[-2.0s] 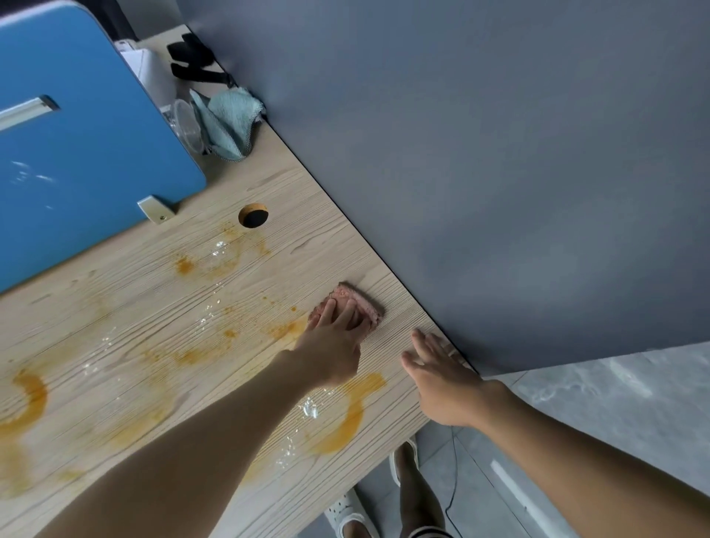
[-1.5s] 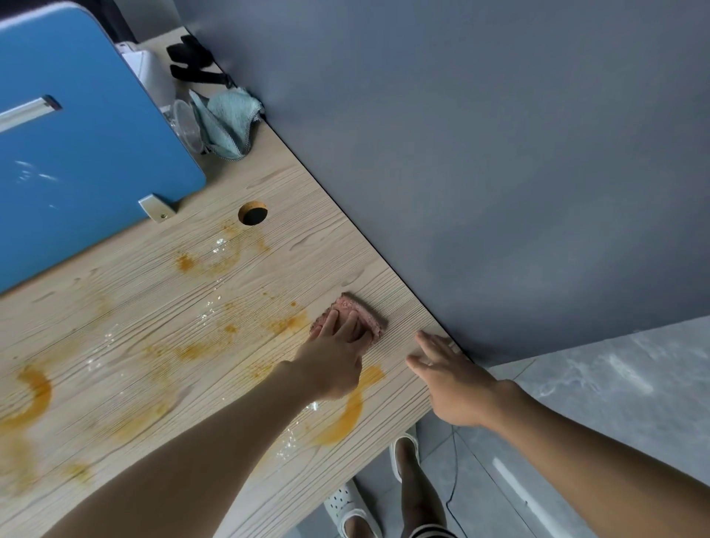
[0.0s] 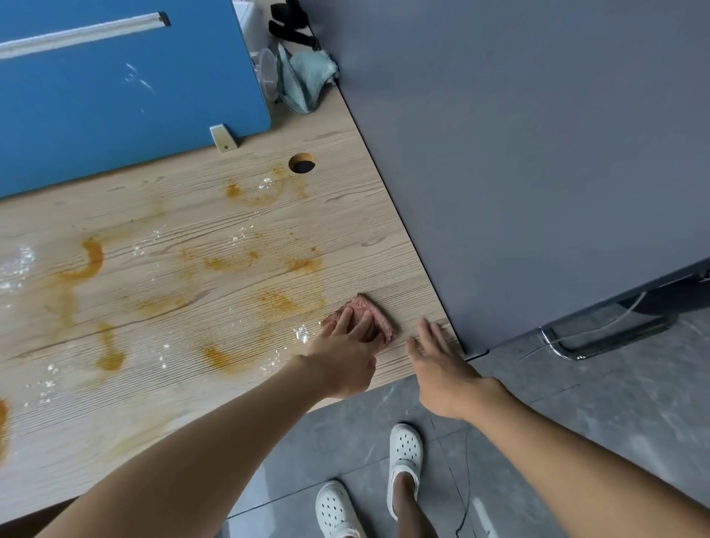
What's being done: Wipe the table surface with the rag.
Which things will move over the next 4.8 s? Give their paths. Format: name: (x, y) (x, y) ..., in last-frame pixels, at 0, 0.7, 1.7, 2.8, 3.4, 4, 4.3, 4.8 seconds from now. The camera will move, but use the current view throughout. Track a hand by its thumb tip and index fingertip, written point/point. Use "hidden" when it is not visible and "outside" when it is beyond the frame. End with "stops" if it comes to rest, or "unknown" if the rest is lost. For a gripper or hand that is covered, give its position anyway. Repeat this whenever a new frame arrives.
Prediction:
small pinkish-brown rag: (362, 318) (364, 354) (364, 306) (336, 359) (326, 353) (318, 350) (324, 334) (321, 328)
left hand: (374, 355)/(385, 326) (371, 402)/(386, 367) (375, 344)/(385, 312) (347, 404)/(360, 363) (337, 402)/(350, 358) (329, 402)/(339, 356) (340, 380)/(346, 335) (332, 372)/(344, 331)
right hand: (428, 371)/(411, 328) (438, 370)/(409, 328) (437, 369)/(409, 328) (416, 387)/(385, 342) (399, 383)/(363, 340) (396, 361)/(365, 331) (406, 359)/(365, 321) (411, 355)/(366, 324)

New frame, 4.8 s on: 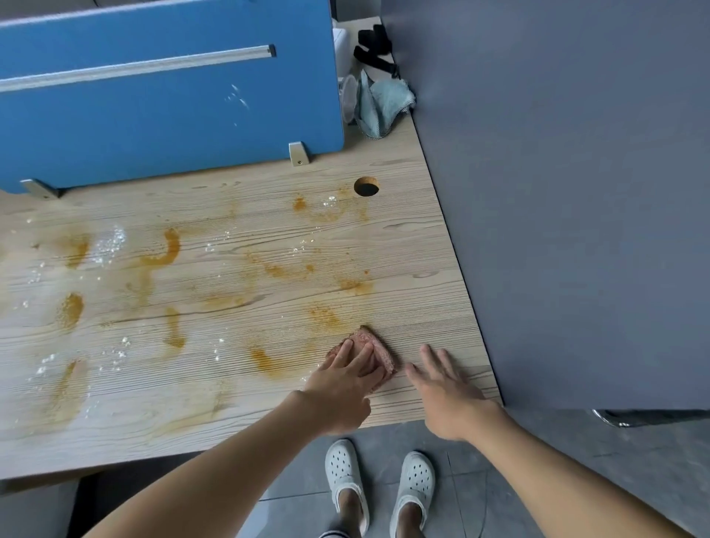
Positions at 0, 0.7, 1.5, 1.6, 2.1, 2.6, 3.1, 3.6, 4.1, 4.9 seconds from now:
small pinkish-brown rag: (363, 352) (346, 351) (362, 325) (355, 329) (359, 316) (362, 305) (362, 297) (359, 288) (362, 276) (364, 259)
left hand: (368, 397)/(384, 359) (335, 394)/(360, 360) (356, 365)/(378, 333) (348, 370)/(369, 338) (353, 356)/(374, 324) (358, 345)/(377, 312) (357, 335)/(376, 304) (355, 326)/(373, 294) (357, 311)/(376, 282) (364, 290)/(380, 266)
right hand: (447, 398)/(406, 356) (420, 379)/(405, 347) (422, 380)/(396, 347) (423, 360)/(401, 331) (423, 349)/(402, 329) (428, 344)/(402, 317) (431, 335)/(401, 301) (421, 313)/(403, 295) (414, 304)/(396, 289) (413, 285)/(393, 258)

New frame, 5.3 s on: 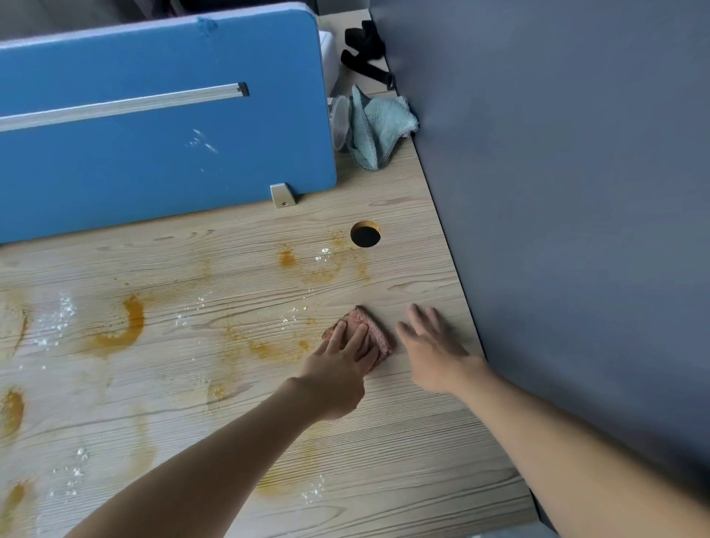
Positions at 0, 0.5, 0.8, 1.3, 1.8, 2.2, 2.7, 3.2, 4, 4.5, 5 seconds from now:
small pinkish-brown rag: (361, 332) (362, 316) (357, 308) (353, 296) (355, 280) (353, 269) (345, 257) (339, 235) (332, 212) (323, 226) (333, 243)
left hand: (360, 376)/(376, 338) (364, 360)/(377, 321) (359, 352)/(372, 314) (354, 337)/(370, 301) (355, 320)/(370, 286) (351, 305)/(368, 274) (354, 293)/(363, 259) (354, 269)/(357, 232) (353, 235)/(345, 213) (339, 250)/(338, 230) (330, 225)/(337, 217)
right hand: (427, 354)/(398, 314) (430, 349)/(398, 322) (417, 332)/(403, 301) (422, 317)/(399, 294) (422, 304)/(394, 281) (411, 299)/(391, 280) (399, 298)/(385, 275) (390, 303)/(376, 266) stops

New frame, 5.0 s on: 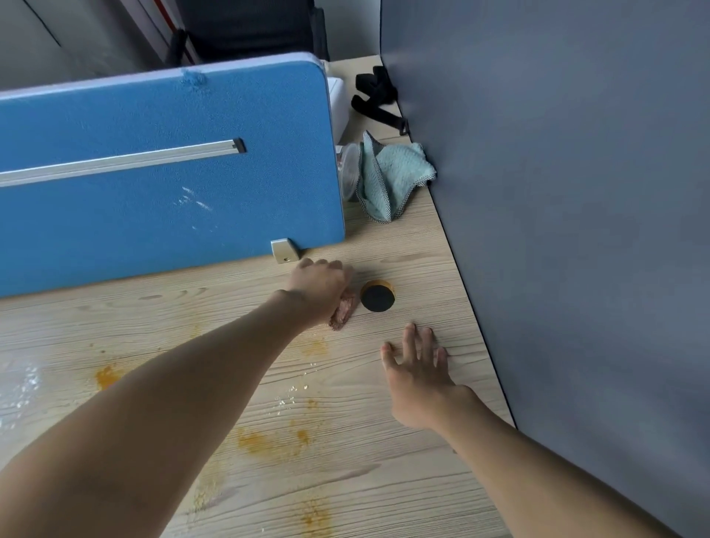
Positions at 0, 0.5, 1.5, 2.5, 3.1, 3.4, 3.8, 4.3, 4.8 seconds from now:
small pinkish-brown rag: (339, 306) (331, 305) (324, 311) (322, 320) (329, 364) (323, 358) (319, 363) (322, 391) (329, 421)
left hand: (337, 286)/(344, 276) (307, 315)/(327, 288) (335, 342)/(348, 323) (341, 369)/(332, 326) (335, 425)/(345, 370) (335, 418)/(336, 361) (332, 420)/(333, 366) (335, 456)/(336, 393) (341, 488)/(341, 420)
right hand: (411, 385)/(388, 337) (414, 387)/(388, 337) (412, 387)/(388, 336) (413, 386)/(387, 335) (411, 431)/(382, 376) (413, 432)/(382, 377) (436, 484)/(392, 417) (451, 491)/(396, 429) (448, 523)/(401, 445)

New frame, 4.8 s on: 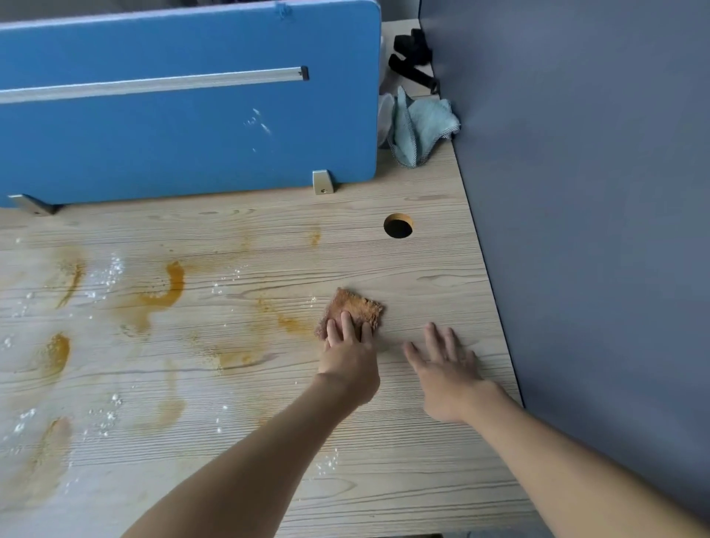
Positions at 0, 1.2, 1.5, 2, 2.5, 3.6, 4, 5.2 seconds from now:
small pinkish-brown rag: (352, 314) (345, 339) (353, 367) (356, 390) (347, 426) (333, 483) (316, 489) (286, 456)
left hand: (358, 361)/(361, 316) (351, 391)/(355, 339) (356, 423)/(364, 368) (371, 442)/(367, 385) (369, 486)/(360, 422) outside/(348, 476) outside/(338, 471) (310, 516)/(295, 442)
right hand: (440, 388)/(408, 336) (439, 447)/(409, 388) (446, 448)/(410, 391) (473, 481)/(426, 420) (477, 480)/(426, 421) (467, 514)/(420, 450) (464, 517)/(421, 453) (413, 480)/(361, 435)

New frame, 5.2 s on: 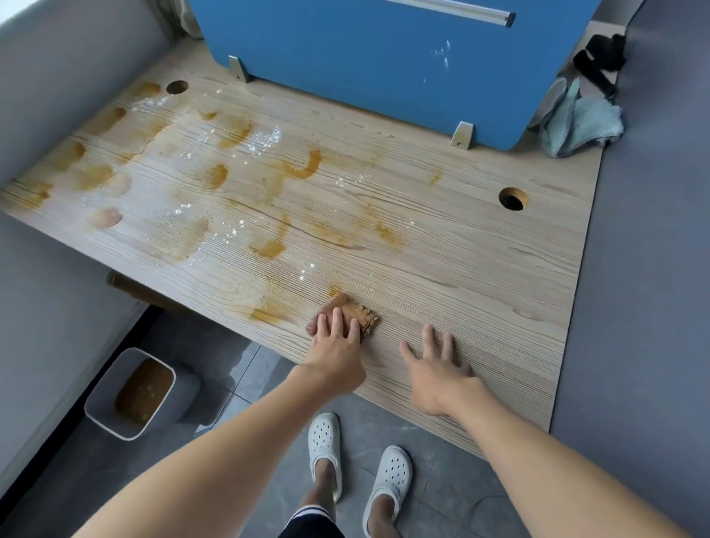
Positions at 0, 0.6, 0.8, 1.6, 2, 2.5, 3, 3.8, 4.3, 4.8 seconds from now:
small pinkish-brown rag: (344, 317) (351, 314) (351, 300) (359, 282) (363, 275) (368, 274) (373, 260) (382, 246) (389, 239) (396, 238)
left hand: (343, 365)/(352, 314) (347, 363)/(361, 315) (349, 343)/(362, 299) (360, 325)/(368, 283) (369, 314)/(376, 277) (365, 310)/(380, 276) (373, 296)/(382, 262) (378, 278)/(393, 249) (390, 273)/(401, 245) (399, 264)/(408, 242)
right hand: (433, 383)/(404, 336) (431, 371)/(403, 336) (435, 360)/(405, 313) (438, 341)/(415, 297) (443, 338)/(414, 298) (440, 317)/(416, 281) (434, 313)/(411, 281) (442, 313)/(410, 281) (441, 282)/(428, 260) (446, 283)/(428, 255)

